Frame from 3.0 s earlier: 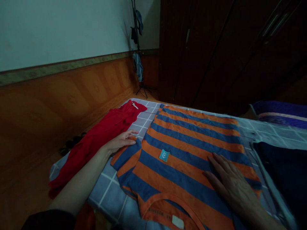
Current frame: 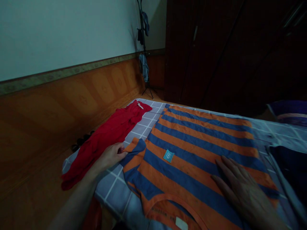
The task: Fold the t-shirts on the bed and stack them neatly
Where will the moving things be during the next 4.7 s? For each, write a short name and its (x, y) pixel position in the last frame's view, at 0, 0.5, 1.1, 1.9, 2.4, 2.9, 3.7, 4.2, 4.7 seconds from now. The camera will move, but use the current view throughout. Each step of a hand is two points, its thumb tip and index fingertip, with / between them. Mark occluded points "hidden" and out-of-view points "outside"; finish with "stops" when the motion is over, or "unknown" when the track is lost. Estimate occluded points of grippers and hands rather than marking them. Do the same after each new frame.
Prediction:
orange and blue striped t-shirt: (197, 161) (198, 164) (200, 166) (199, 165) (200, 165) (198, 165) (197, 165) (191, 166) (191, 166)
left hand: (128, 153)/(123, 155) (126, 149)/(125, 142) (134, 182)/(144, 167) (122, 177)/(129, 179) (139, 167)/(144, 167) (150, 146)/(155, 147) (157, 148)/(159, 140) (163, 163)/(168, 146) (139, 195)/(142, 190)
right hand: (216, 178)/(214, 162) (215, 178)/(216, 161) (215, 179)/(217, 162) (215, 179)/(217, 162) (215, 179)/(217, 162) (215, 178)/(217, 161) (215, 179)/(217, 162) (215, 177)/(216, 162) outside

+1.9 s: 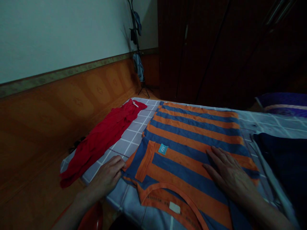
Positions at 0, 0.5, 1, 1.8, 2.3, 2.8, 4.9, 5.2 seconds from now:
orange and blue striped t-shirt: (192, 155) (192, 155) (191, 155) (190, 156) (184, 154) stops
left hand: (119, 171)/(126, 173) (135, 160)/(140, 160) (145, 141)/(150, 141) (152, 142)/(154, 135) (158, 155)/(162, 140) (135, 185)/(138, 181) unknown
right hand: (205, 166)/(207, 151) (205, 166)/(207, 151) (205, 165)/(207, 150) (205, 166)/(207, 151) (205, 164)/(206, 151) outside/(228, 221) outside/(222, 207) (175, 179)/(171, 154)

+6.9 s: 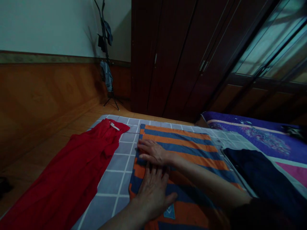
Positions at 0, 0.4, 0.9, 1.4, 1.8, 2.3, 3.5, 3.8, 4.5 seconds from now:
right hand: (140, 156)/(137, 144) (144, 133)/(146, 125) (172, 146)/(170, 136) (184, 136)/(185, 132) (190, 132)/(192, 129) (188, 143)/(190, 135) (198, 139)/(204, 134) (200, 142)/(206, 135) outside/(261, 228)

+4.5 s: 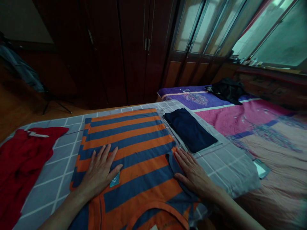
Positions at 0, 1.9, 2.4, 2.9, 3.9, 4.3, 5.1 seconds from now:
orange and blue striped t-shirt: (134, 160) (135, 167) (136, 167) (136, 167) (132, 147) stops
left hand: (120, 165)/(117, 149) outside unknown
right hand: (175, 175)/(175, 153) (191, 183)/(184, 189) unknown

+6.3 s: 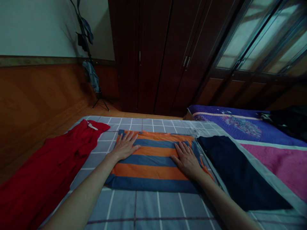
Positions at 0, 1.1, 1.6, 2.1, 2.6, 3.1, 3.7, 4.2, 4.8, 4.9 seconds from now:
left hand: (139, 146)/(137, 135) (168, 158)/(167, 145) (152, 144)/(149, 134) (152, 148)/(150, 139) (153, 149)/(150, 138) (143, 144)/(138, 134) unknown
right hand: (171, 156)/(175, 144) (172, 156)/(176, 145) (173, 156)/(176, 145) (150, 160)/(152, 145) (179, 146)/(185, 137) (180, 150)/(184, 141) stops

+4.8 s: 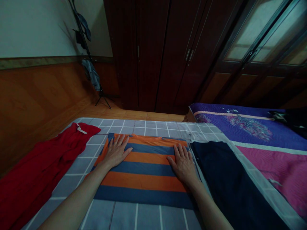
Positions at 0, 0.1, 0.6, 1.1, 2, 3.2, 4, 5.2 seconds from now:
orange and blue striped t-shirt: (146, 168) (146, 168) (146, 168) (146, 168) (146, 168) (146, 168) (144, 167) (122, 160)
left hand: (131, 148)/(128, 137) (131, 149)/(128, 137) (132, 148)/(128, 137) (144, 160)/(146, 146) (165, 165)/(167, 151) (95, 168)/(97, 158) (96, 168)/(96, 163) (95, 167)/(97, 160)

